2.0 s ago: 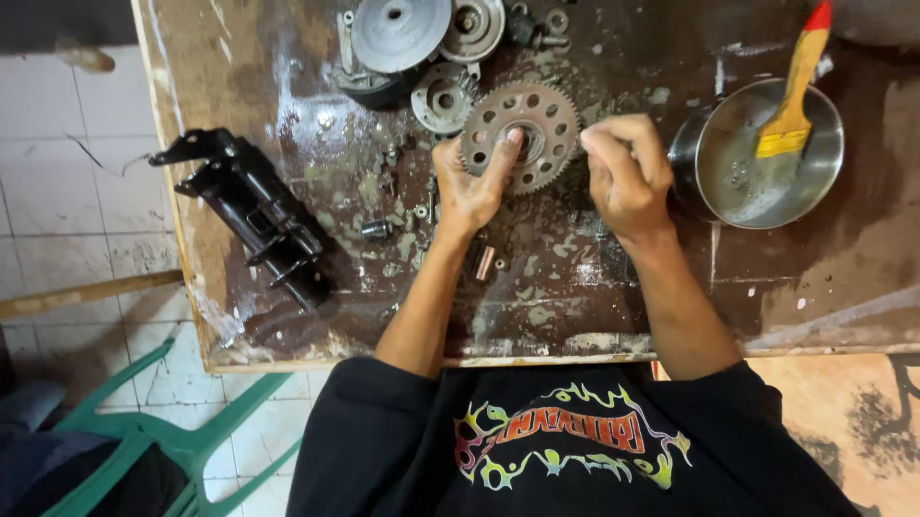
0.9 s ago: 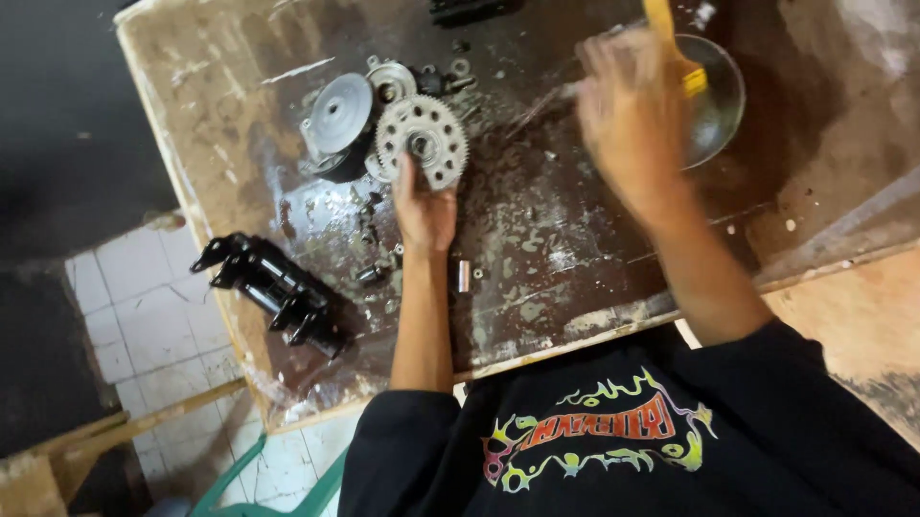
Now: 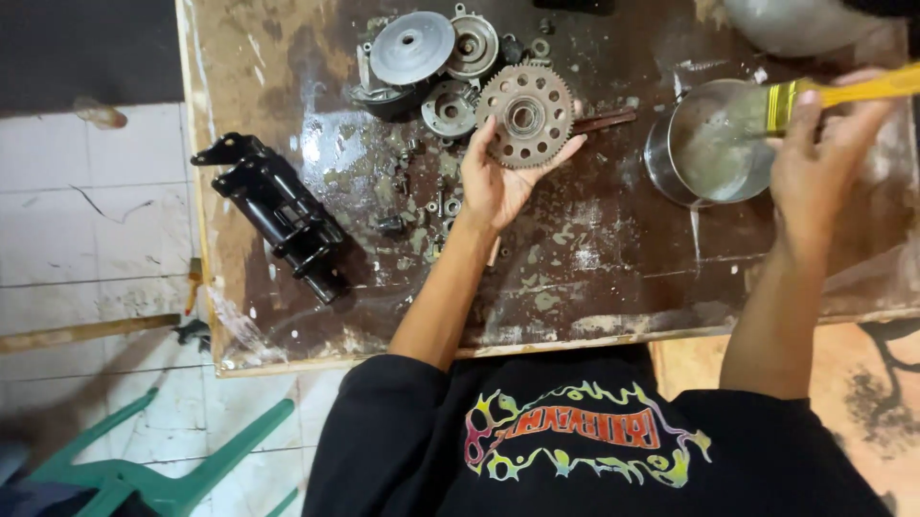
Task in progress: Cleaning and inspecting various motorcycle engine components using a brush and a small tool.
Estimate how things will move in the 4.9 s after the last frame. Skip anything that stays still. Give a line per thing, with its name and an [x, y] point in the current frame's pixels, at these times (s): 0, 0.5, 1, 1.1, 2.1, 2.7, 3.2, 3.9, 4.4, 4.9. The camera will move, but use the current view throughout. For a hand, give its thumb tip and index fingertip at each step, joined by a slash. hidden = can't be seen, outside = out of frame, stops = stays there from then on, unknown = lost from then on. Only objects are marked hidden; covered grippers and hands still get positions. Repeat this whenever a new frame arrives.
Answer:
perforated metal gear: [525, 116] [528, 112] [517, 118] [515, 115] [514, 112] [518, 108] [510, 99] [495, 117] [498, 104] [525, 135]
yellow paintbrush with red tip: [819, 98] [615, 81] [546, 121] [496, 204] [547, 121] [553, 118] [527, 188] [624, 106] [578, 112] [584, 93]
left hand: [490, 113]/[530, 84] [480, 102]/[530, 78] [464, 105]/[527, 81] [462, 102]/[508, 60] [455, 97]/[518, 78] [454, 88]/[519, 57] [476, 88]/[487, 43] [478, 88]/[532, 109] [441, 89]/[499, 34] [473, 104]/[530, 91]
right hand: [808, 108]/[848, 80] [589, 79]/[601, 67] [535, 96]/[540, 89] [477, 182]/[480, 174] [515, 98]/[522, 88] [535, 98]/[539, 91] [523, 144]/[527, 133] [563, 124]/[581, 104] [545, 113]/[557, 92] [554, 80]/[559, 62]

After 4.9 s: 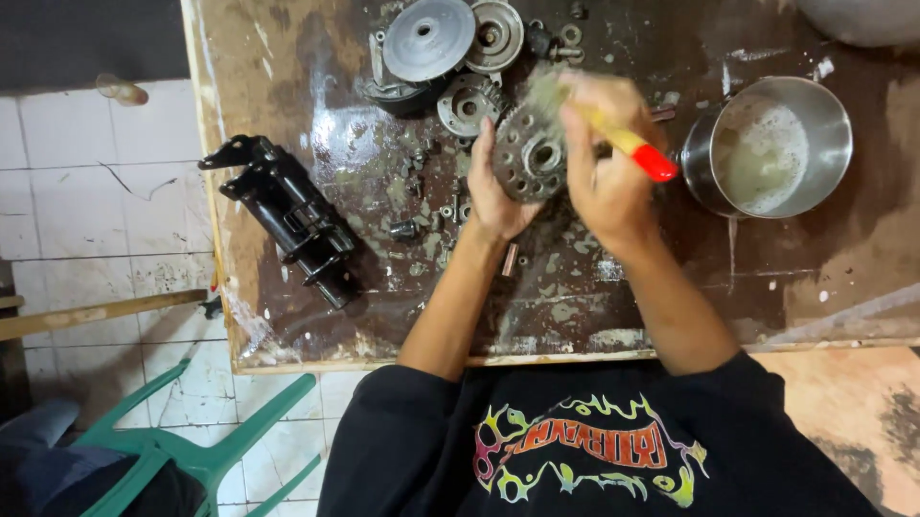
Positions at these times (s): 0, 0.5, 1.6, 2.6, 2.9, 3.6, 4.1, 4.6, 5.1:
perforated metal gear: [535, 152] [517, 132] [532, 110] [512, 121] [522, 135] [524, 136] [511, 132] stops
yellow paintbrush with red tip: [601, 125] [595, 127] [605, 134] [656, 133] [648, 77] [608, 123] [596, 148] [607, 173] [607, 175]
left hand: [482, 118]/[543, 105] [455, 108]/[515, 67] [497, 111]/[519, 86] [472, 108]/[503, 92] [492, 110]/[516, 109] [496, 110]/[525, 117] [478, 106]/[504, 102] stops
right hand: [569, 110]/[576, 93] [566, 109]/[579, 98] [593, 104]/[595, 100] [596, 119]/[603, 95] [590, 76]/[600, 51] [550, 131]/[554, 100] [557, 139]/[561, 122] [563, 153]/[565, 145] [565, 146]/[567, 144]

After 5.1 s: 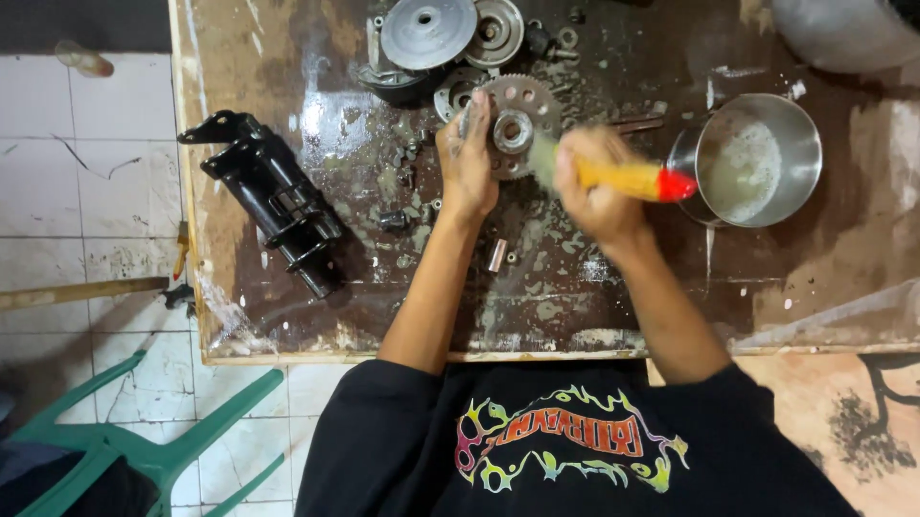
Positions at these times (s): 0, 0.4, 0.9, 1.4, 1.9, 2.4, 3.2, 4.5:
perforated metal gear: [513, 128] [530, 142] [536, 146] [535, 143] [538, 137] [519, 136] [520, 141] [534, 131]
yellow paintbrush with red tip: [607, 174] [625, 148] [623, 159] [607, 147] [624, 147] [618, 117] [586, 138] [523, 189]
left hand: [478, 94]/[507, 96] [502, 100]/[527, 112] [515, 109]/[529, 133] [506, 108]/[526, 128] [492, 104]/[531, 100] [476, 107]/[527, 63] [484, 108]/[535, 67] [467, 103]/[550, 78]
right hand: [567, 142]/[569, 141] [588, 105]/[593, 106] [585, 126]/[586, 130] [572, 106]/[575, 102] [587, 96]/[591, 89] [559, 88]/[562, 89] [537, 116]/[541, 111] [493, 160]/[496, 160]

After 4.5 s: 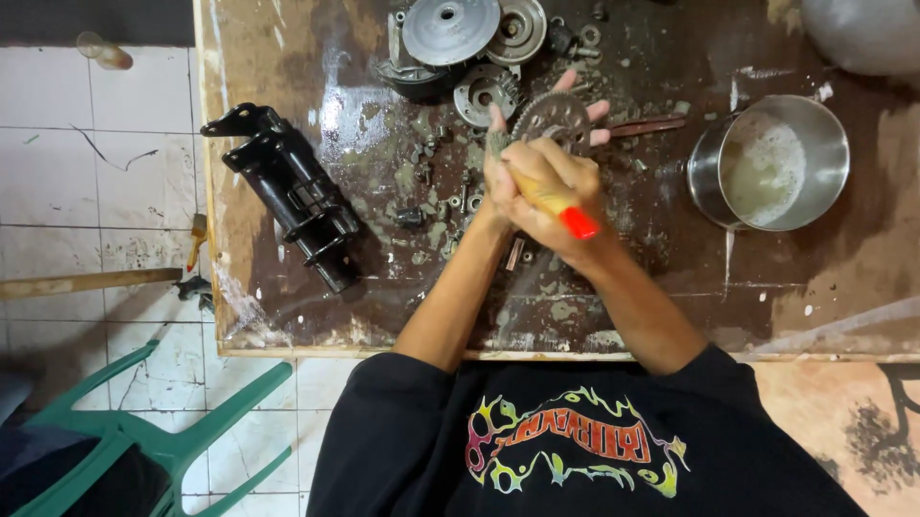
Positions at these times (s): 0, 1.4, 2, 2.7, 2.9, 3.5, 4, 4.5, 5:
perforated metal gear: [551, 129] [523, 126] [536, 129] [541, 130] [526, 130] [536, 146] [546, 148] [546, 137] [540, 147]
yellow paintbrush with red tip: [538, 188] [614, 161] [621, 165] [620, 196] [722, 137] [588, 162] [643, 106] [695, 134] [857, 162]
left hand: [483, 100]/[569, 76] [475, 108]/[523, 56] [502, 103]/[530, 69] [503, 102]/[522, 100] [497, 107]/[523, 111] [497, 110]/[557, 78] [509, 118]/[567, 103] [515, 118]/[567, 75] [515, 107]/[509, 86]
right hand: [508, 158]/[511, 158] [573, 129]/[578, 120] [570, 133]/[573, 132] [557, 183]/[563, 172] [648, 128]/[641, 123] [546, 146]/[553, 133] [598, 86]/[593, 99] [642, 127]/[651, 116] [807, 164]/[814, 156]

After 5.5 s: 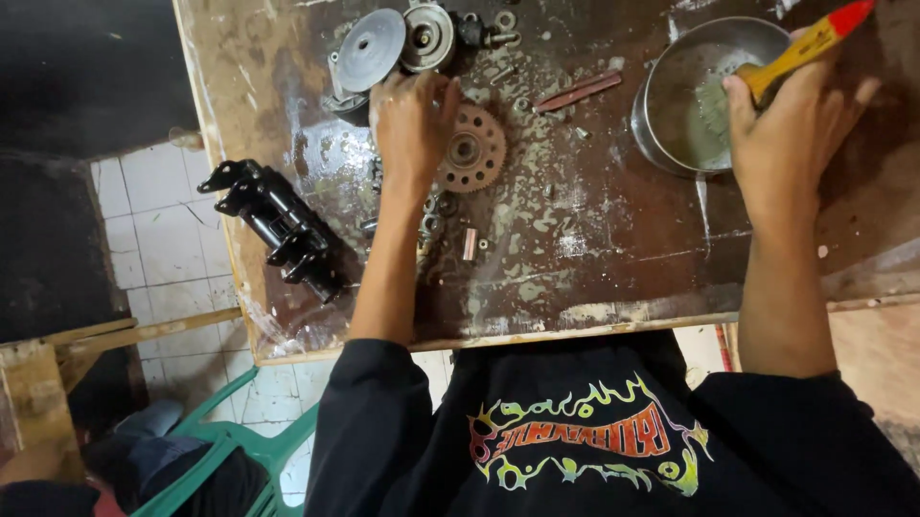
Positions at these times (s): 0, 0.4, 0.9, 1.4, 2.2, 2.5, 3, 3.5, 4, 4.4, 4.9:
yellow paintbrush with red tip: [776, 69] [745, 57] stops
thin reddish-brown strip tool: [578, 92] [578, 92] [548, 102] [549, 109] hidden hidden [681, 106] [527, 128] [461, 115] [479, 114] [475, 120]
round metal housing cover: [425, 37] [428, 31] outside [455, 58] [441, 68] [425, 84] [452, 112] [468, 129] [475, 128] [492, 131] [497, 137]
left hand: [456, 86]/[443, 87] [449, 77]/outside outside [500, 86]/[455, 23] [398, 55]/[444, 49] [387, 79]/[430, 73] [391, 96]/[449, 56] [414, 108]/[488, 98] [427, 118]/[483, 95] [438, 112]/[499, 94] [448, 117]/[506, 100]
right hand: [740, 94]/[802, 43] [722, 87]/[821, 30] [575, 116]/[562, 90] [580, 112]/[571, 93] [691, 107]/[688, 103] [700, 122]/[697, 107] [689, 123]/[696, 96] [532, 138]/[519, 111] [480, 144]/[460, 112] [493, 141]/[477, 111] [477, 160]/[469, 112]

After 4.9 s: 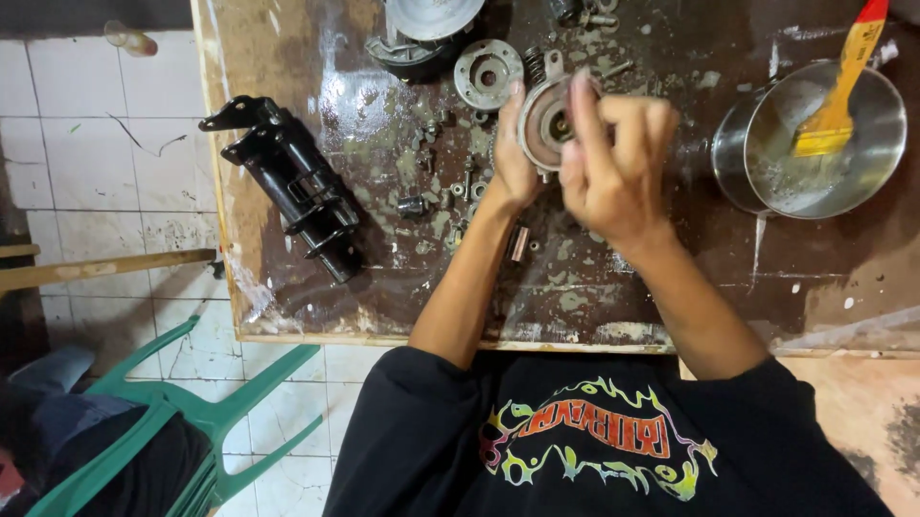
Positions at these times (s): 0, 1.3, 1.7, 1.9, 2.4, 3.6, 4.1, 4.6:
thin reddish-brown strip tool: [581, 109] [568, 155] [583, 167] [585, 170] [608, 178] [583, 172] [595, 178] [581, 171]
round metal housing cover: [559, 124] [559, 113] [559, 113] [558, 111] [561, 103] [566, 122] [575, 127] [574, 126]
left hand: [509, 88]/[579, 83] [496, 89]/[569, 72] [498, 90]/[568, 72] [493, 94]/[569, 76] [521, 89]/[591, 72] [525, 100]/[574, 87] [531, 109]/[581, 87] [519, 103]/[572, 89]
right hand: [559, 154]/[565, 96] [562, 162]/[568, 133] [556, 173]/[557, 144] [574, 172]/[582, 154] [592, 174]/[606, 153] [571, 178]/[579, 146] [576, 170]/[575, 159] [562, 174]/[552, 144]

